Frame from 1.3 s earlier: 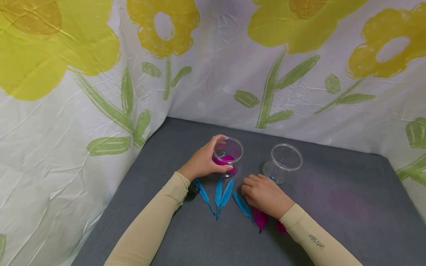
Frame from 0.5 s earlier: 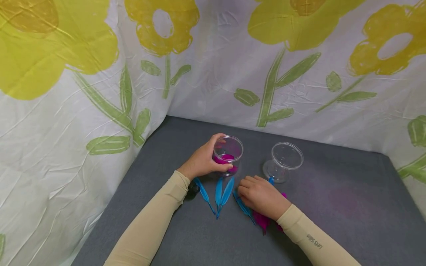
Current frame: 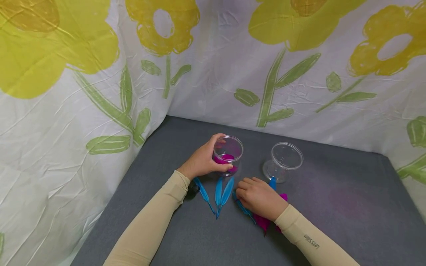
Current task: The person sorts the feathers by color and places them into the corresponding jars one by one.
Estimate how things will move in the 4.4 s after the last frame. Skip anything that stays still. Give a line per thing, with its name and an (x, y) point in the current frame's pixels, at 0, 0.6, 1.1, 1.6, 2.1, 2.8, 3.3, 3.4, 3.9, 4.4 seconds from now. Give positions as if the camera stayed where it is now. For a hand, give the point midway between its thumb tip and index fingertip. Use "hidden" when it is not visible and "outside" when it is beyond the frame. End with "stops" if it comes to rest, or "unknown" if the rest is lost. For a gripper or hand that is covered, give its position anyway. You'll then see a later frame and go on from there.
small magenta feather: hidden hidden (241, 184) (244, 170) (234, 159) (228, 156) (228, 155) (228, 155) (226, 156) (224, 158)
right hand: (235, 198) (233, 198) (231, 188) (233, 174) (224, 164) (217, 158) (218, 157) (218, 157) stops

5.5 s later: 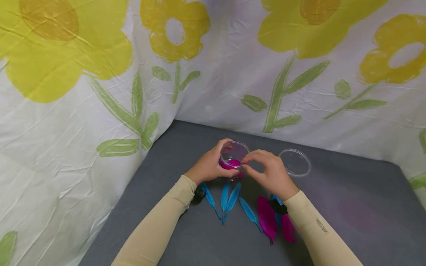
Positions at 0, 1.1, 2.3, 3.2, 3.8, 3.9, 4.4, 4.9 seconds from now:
broad magenta feather: (267, 219) (267, 219) (267, 219) (268, 214) (278, 209) (278, 209) (268, 205) (258, 189)
right hand: (239, 165) (268, 225) (268, 242) (266, 238) (264, 234) (264, 233) (257, 223) (253, 201)

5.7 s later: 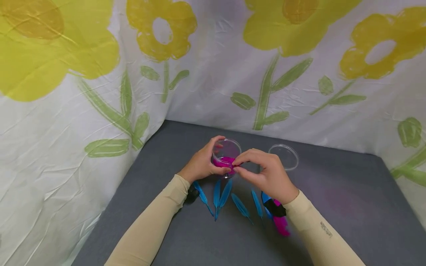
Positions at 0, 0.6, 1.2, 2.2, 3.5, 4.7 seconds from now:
right hand: (231, 168) (227, 157) (226, 156) (226, 161) (273, 217) (278, 234)

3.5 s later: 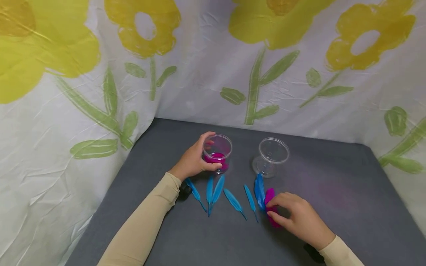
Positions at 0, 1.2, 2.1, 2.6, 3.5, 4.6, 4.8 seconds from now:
curved magenta feather: (272, 207) (272, 207) (271, 204) (271, 197) (256, 183) (226, 150) (221, 149)
right hand: (263, 211) (269, 227) (274, 220) (281, 210) (258, 188) (230, 156) (225, 155)

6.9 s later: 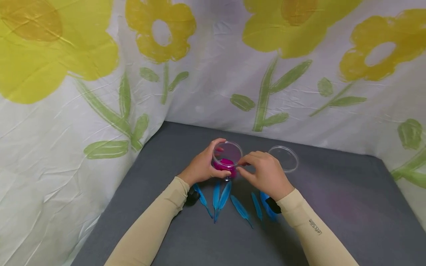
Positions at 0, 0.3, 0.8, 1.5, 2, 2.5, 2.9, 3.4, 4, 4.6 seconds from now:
slim blue feather: (202, 198) (202, 198) (202, 198) (202, 198) (202, 198) (202, 198) (199, 186) (201, 183) (198, 186) (237, 203)
left hand: (224, 156) (224, 156) (224, 156) (217, 156) (202, 178) (209, 209) (213, 211) (212, 212) (212, 210) (240, 206)
right hand: (234, 167) (244, 169) (267, 167) (290, 153) (284, 156) (280, 158) (277, 159) stops

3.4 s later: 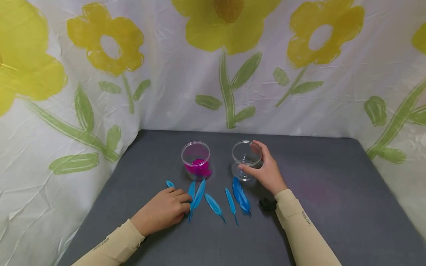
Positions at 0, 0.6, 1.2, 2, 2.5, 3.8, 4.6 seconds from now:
slim blue feather: (170, 185) (166, 187) (200, 199) (236, 166) (245, 155) (247, 158) (246, 162)
left hand: (183, 211) (182, 209) (204, 202) (231, 165) (242, 150) (245, 154) (239, 158)

